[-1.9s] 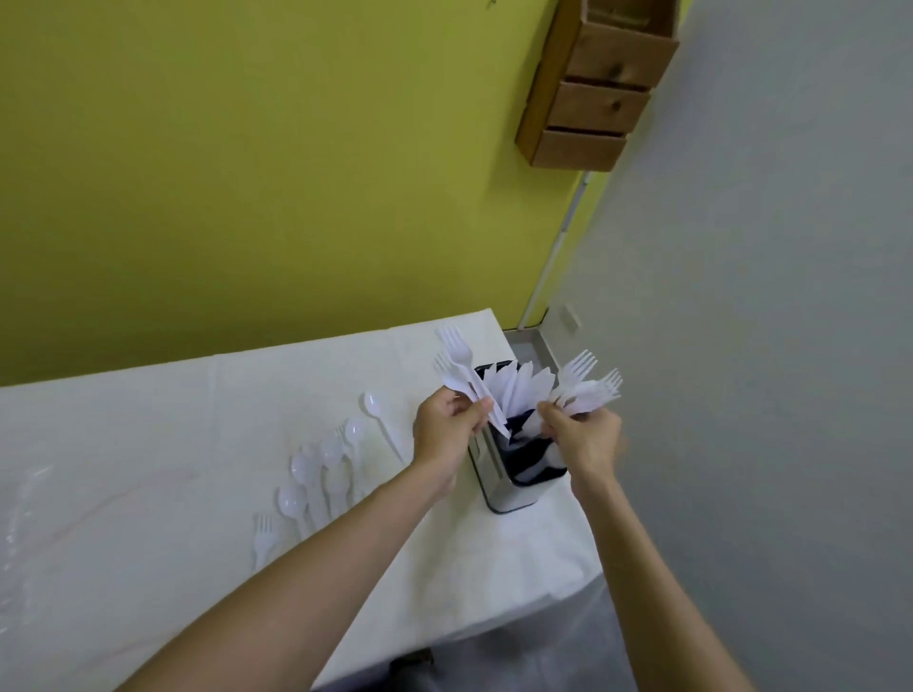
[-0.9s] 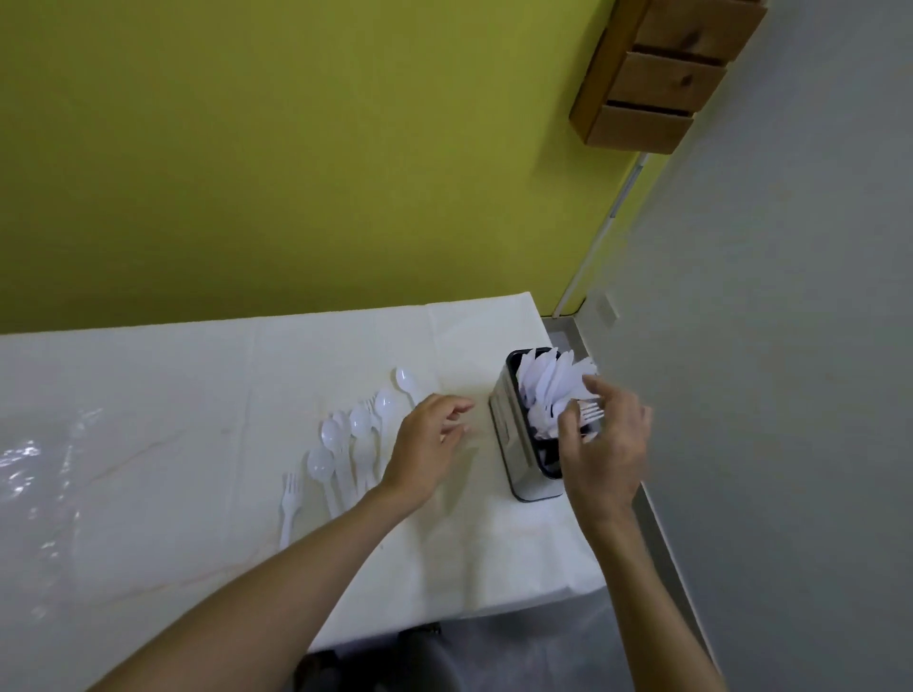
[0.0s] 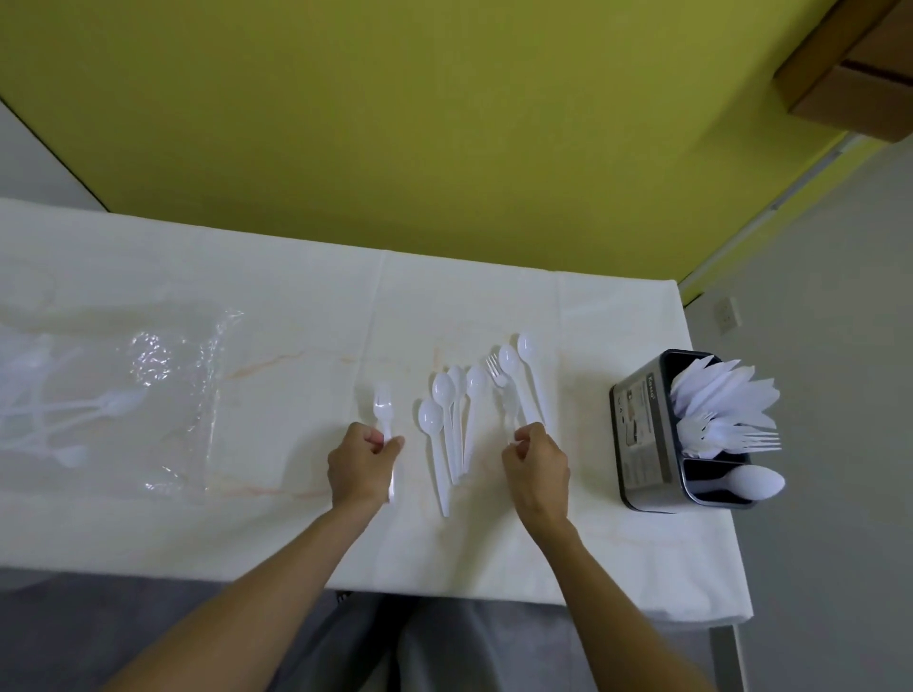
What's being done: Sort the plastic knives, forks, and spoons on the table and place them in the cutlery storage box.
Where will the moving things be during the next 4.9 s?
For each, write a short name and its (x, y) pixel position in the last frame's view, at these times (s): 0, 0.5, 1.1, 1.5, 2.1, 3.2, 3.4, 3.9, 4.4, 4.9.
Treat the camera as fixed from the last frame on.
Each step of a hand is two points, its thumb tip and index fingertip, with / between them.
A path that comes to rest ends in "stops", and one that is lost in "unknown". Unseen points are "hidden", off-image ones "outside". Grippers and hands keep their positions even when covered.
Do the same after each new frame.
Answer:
white plastic fork: (385, 435) (394, 435) (412, 434) (462, 399) (713, 439) (704, 453) (704, 453) (704, 453) (704, 453) hidden
white plastic fork: (508, 395) (517, 377) (532, 383) (570, 381) (787, 423) (752, 440) (752, 440) (752, 440) (752, 440) hidden
bunch of white plastic spoons: (448, 424) (448, 424) (448, 424) (448, 424) (448, 424) (442, 415) (430, 407) (399, 416) (430, 402) (495, 397)
white plastic spoon: (532, 372) (532, 372) (532, 372) (532, 372) (532, 372) (532, 366) (517, 371) (485, 398) (512, 414) (802, 489)
white plastic spoon: (516, 382) (524, 371) (528, 389) (526, 413) (526, 413) (524, 393) (519, 397) (470, 404) (501, 413) (798, 487)
left hand: (397, 437)/(381, 446) (407, 439)/(389, 447) (421, 437)/(406, 445) (473, 410)/(464, 412) (702, 430)/(707, 437) (453, 436)/(434, 442) (438, 430)/(427, 441) (402, 447)/(387, 447) (452, 413)/(425, 416) (516, 417)/(505, 420)
right hand: (518, 448)/(516, 440) (519, 405)/(524, 395) (548, 401)/(543, 399) (578, 388)/(584, 387) (781, 437)/(795, 451) (529, 407)/(544, 387) (527, 415)/(533, 413) (451, 415)/(478, 419) (484, 439)/(492, 446) (749, 479)/(744, 489)

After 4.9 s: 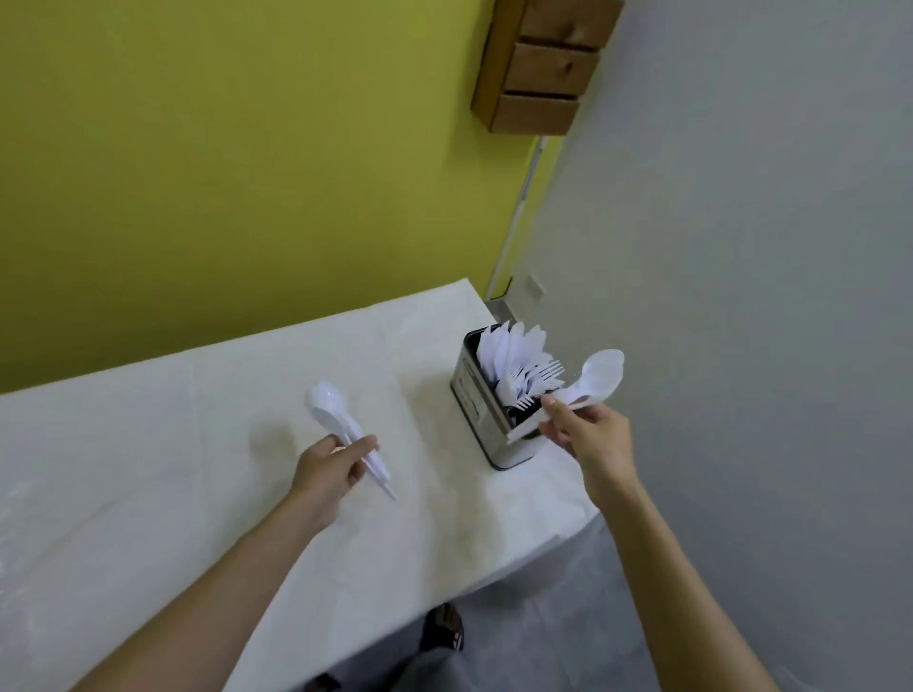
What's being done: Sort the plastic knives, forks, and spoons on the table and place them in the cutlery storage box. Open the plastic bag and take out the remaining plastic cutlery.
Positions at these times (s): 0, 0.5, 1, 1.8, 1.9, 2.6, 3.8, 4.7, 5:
bunch of white plastic spoons: (347, 432) (531, 392) (545, 381) (549, 393) (551, 397) (546, 414) hidden (533, 411) (533, 411)
white plastic spoon: (581, 390) (581, 387) (562, 398) (572, 367) (573, 370) (573, 401) hidden hidden hidden
clear plastic bag: hidden hidden hidden hidden hidden hidden outside (118, 557) (136, 555)
pile of mixed white plastic cutlery: hidden hidden hidden hidden hidden hidden outside (43, 600) (66, 594)
left hand: (374, 441)/(364, 448) (546, 398)/(537, 416) (556, 402)/(554, 423) (555, 409)/(559, 410) (557, 411)/(562, 418) (542, 429)/(541, 396) (62, 639)/(13, 619) (290, 539)/(308, 539) (292, 532)/(301, 543)
right hand: (547, 400)/(549, 409) (553, 405)/(564, 408) (552, 417)/(570, 410) (576, 367)/(572, 369) (579, 371)/(571, 370) (589, 412)/(578, 382) (192, 562)/(187, 512) (328, 545)/(331, 545) (318, 564)/(323, 548)

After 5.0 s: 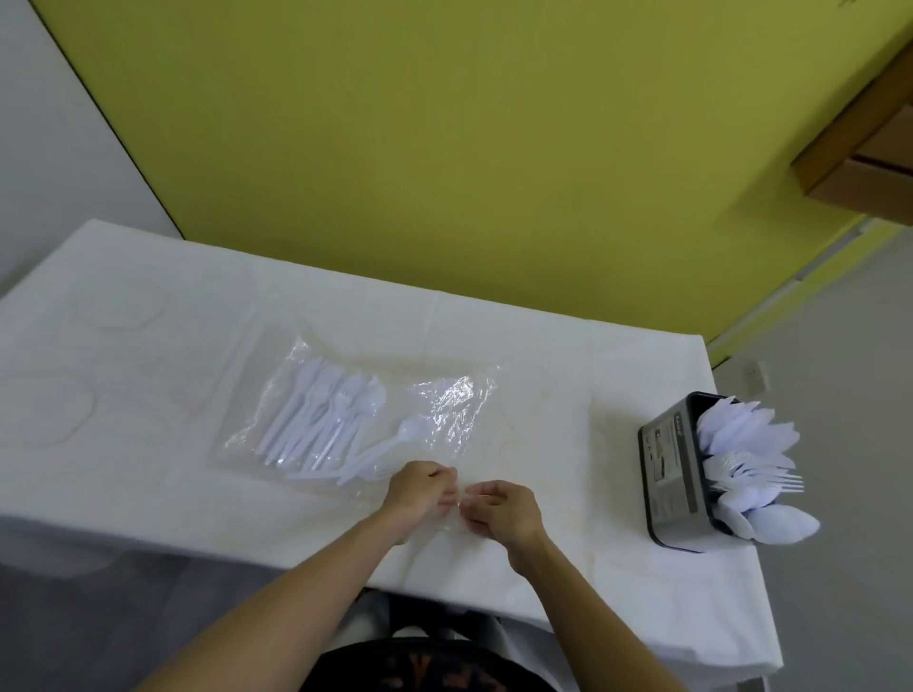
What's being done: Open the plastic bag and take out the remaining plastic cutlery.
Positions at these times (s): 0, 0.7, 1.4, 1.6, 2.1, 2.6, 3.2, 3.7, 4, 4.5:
clear plastic bag: (357, 421) (364, 420) (361, 421) (368, 431) (376, 432) (394, 443) (414, 456) (437, 441) (443, 438) (475, 411)
pile of mixed white plastic cutlery: (328, 421) (339, 424) (340, 425) (340, 427) (342, 434) (345, 432) (359, 432) (390, 426) (387, 429) (458, 443)
left hand: (455, 473)/(457, 486) (475, 471)/(480, 458) (478, 462)/(477, 470) (476, 466)/(483, 472) (463, 454)/(466, 438) (464, 443)/(457, 447) (477, 358)/(480, 387) (350, 420)/(336, 413) (343, 407)/(339, 420) (404, 344)/(392, 360)
right hand: (462, 512)/(469, 501) (498, 480)/(481, 485) (502, 466)/(486, 471) (519, 473)/(503, 479) (492, 454)/(502, 441) (539, 412)/(525, 423) (517, 433)/(524, 436) (583, 445)/(548, 439) (523, 454)/(503, 472) (514, 439)/(476, 468)

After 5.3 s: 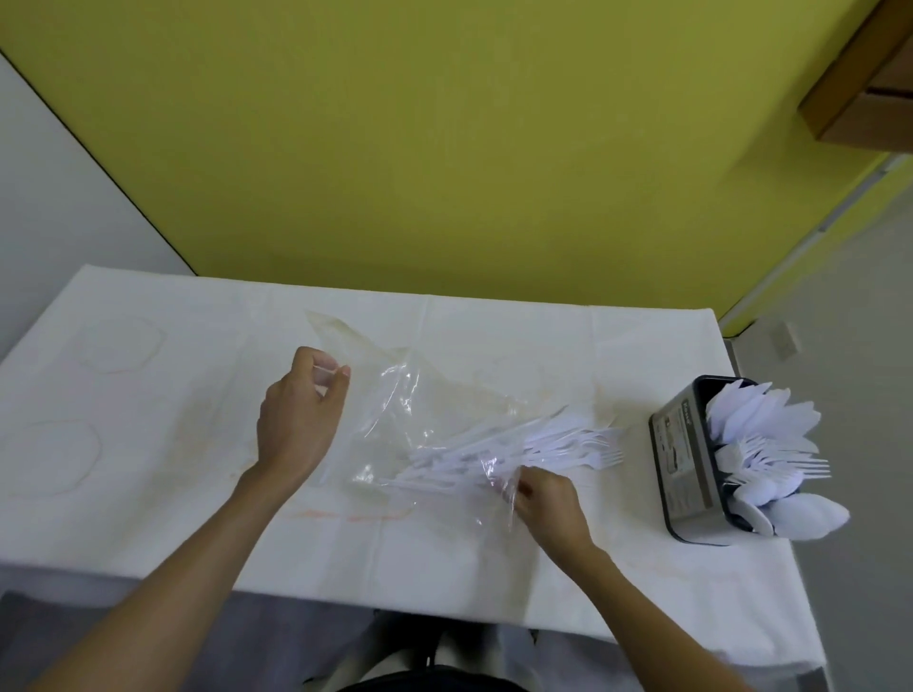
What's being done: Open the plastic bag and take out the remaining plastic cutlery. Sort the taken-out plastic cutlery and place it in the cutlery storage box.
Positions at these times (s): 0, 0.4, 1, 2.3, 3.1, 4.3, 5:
clear plastic bag: (421, 435) (402, 425) (388, 440) (237, 435) stops
pile of mixed white plastic cutlery: (514, 451) (533, 452) (547, 453) (534, 445) stops
white plastic fork: hidden hidden hidden hidden (447, 459) (438, 443) (429, 432)
left hand: (345, 365)/(333, 371) (315, 379)/(321, 383) (341, 424)/(275, 378) (351, 431)/(343, 399) (437, 483)/(425, 485) (450, 472)/(437, 469) (445, 463)/(446, 475)
right hand: (491, 477)/(519, 504) (439, 511)/(431, 445) (447, 513)/(431, 464) (498, 504)/(462, 491) (551, 478)/(544, 459) (516, 465)/(508, 438) (512, 431)/(526, 444)

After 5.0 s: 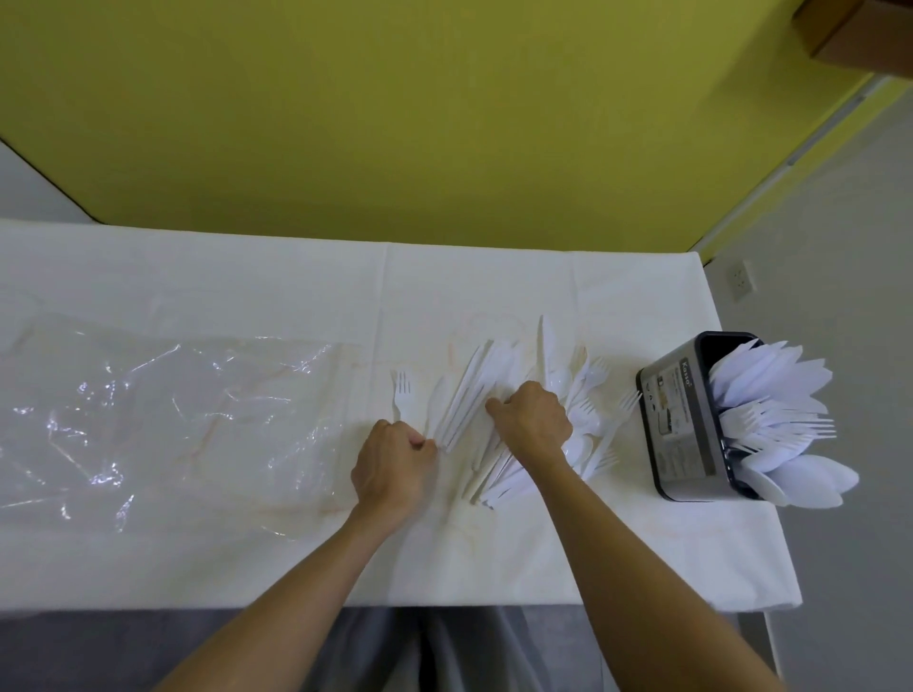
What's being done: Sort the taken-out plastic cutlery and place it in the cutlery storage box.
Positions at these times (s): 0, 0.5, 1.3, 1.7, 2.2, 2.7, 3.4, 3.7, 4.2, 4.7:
bunch of white plastic knives: (465, 395) (465, 395) (462, 383) (459, 389) (455, 389) (457, 397) (438, 340) (436, 369) (497, 310) (684, 293)
bunch of white plastic knives: hidden (515, 405) (515, 401) (513, 406) (498, 393) (518, 392) (525, 378) (505, 394) (708, 348) (825, 354)
left hand: (423, 442)/(425, 456) (432, 420)/(419, 410) (455, 416)/(437, 420) (444, 440)/(429, 438) (448, 436)/(428, 431) (444, 446)/(427, 424) (443, 380)/(437, 387) (445, 399)/(441, 411) (520, 352)/(514, 358) (738, 352)/(729, 354)
right hand: (496, 400)/(511, 414) (513, 432)/(519, 432) (497, 438)/(506, 449) (509, 448)/(518, 453) (490, 441)/(502, 439) (509, 411)/(509, 413) (491, 398)/(497, 409) (485, 408)/(496, 426) (658, 352)/(656, 359) (782, 377)/(798, 394)

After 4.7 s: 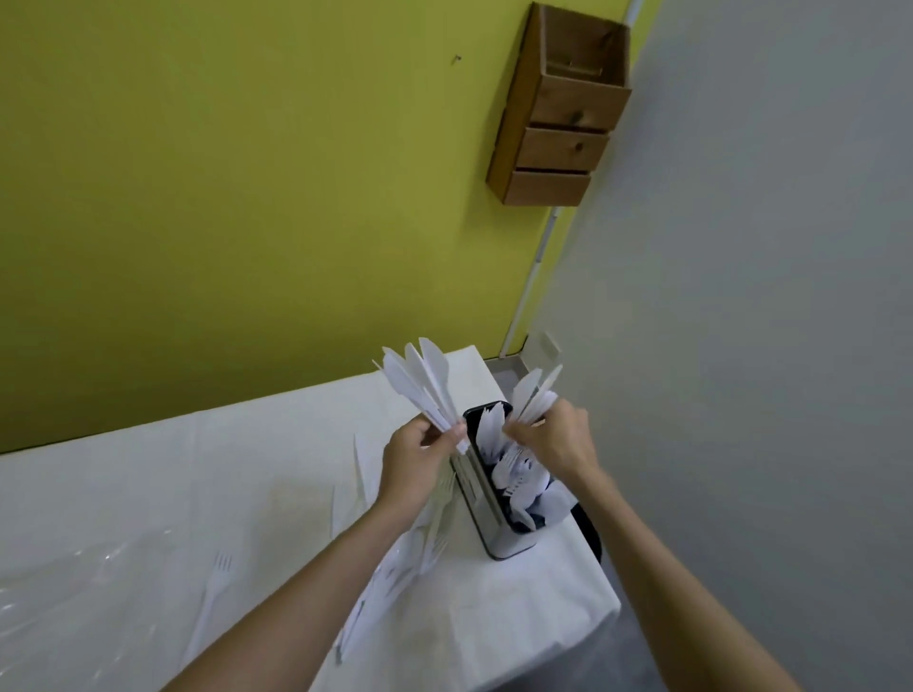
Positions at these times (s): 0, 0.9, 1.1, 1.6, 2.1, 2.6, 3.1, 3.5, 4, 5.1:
pile of mixed white plastic cutlery: (392, 556) (392, 556) (392, 556) (392, 556) (382, 513) (303, 530) (269, 537) stops
bunch of white plastic knives: (427, 390) (486, 420) (489, 416) (483, 427) (496, 432) stops
bunch of white plastic knives: (528, 404) (520, 424) stops
white plastic knife: hidden hidden hidden hidden hidden (303, 494) (300, 502) (287, 545) stops
white plastic fork: hidden hidden hidden hidden hidden hidden (334, 526) (357, 507) (348, 492) (348, 492)
white plastic spoon: hidden hidden hidden hidden hidden hidden (340, 582) (340, 582) (370, 550) (374, 494)
white plastic spoon: hidden hidden hidden hidden hidden hidden (319, 573) (319, 573) (318, 571) (290, 568)
left hand: (462, 424)/(462, 426) (494, 442)/(495, 446) (490, 447)/(493, 439) (464, 467)/(465, 448) (400, 586)/(388, 525) (345, 596)/(318, 551) (296, 530)/(297, 537) (281, 583)/(277, 585) (327, 603)/(311, 607) (294, 592)/(292, 610)
right hand: (510, 429)/(527, 437) (532, 384)/(518, 360) (509, 385)/(492, 372) (485, 421)/(481, 389) (402, 558)/(415, 512) (353, 563)/(350, 518) (386, 552)/(391, 552) (404, 556)/(413, 561) (368, 554)/(384, 560) (353, 497)/(380, 499)

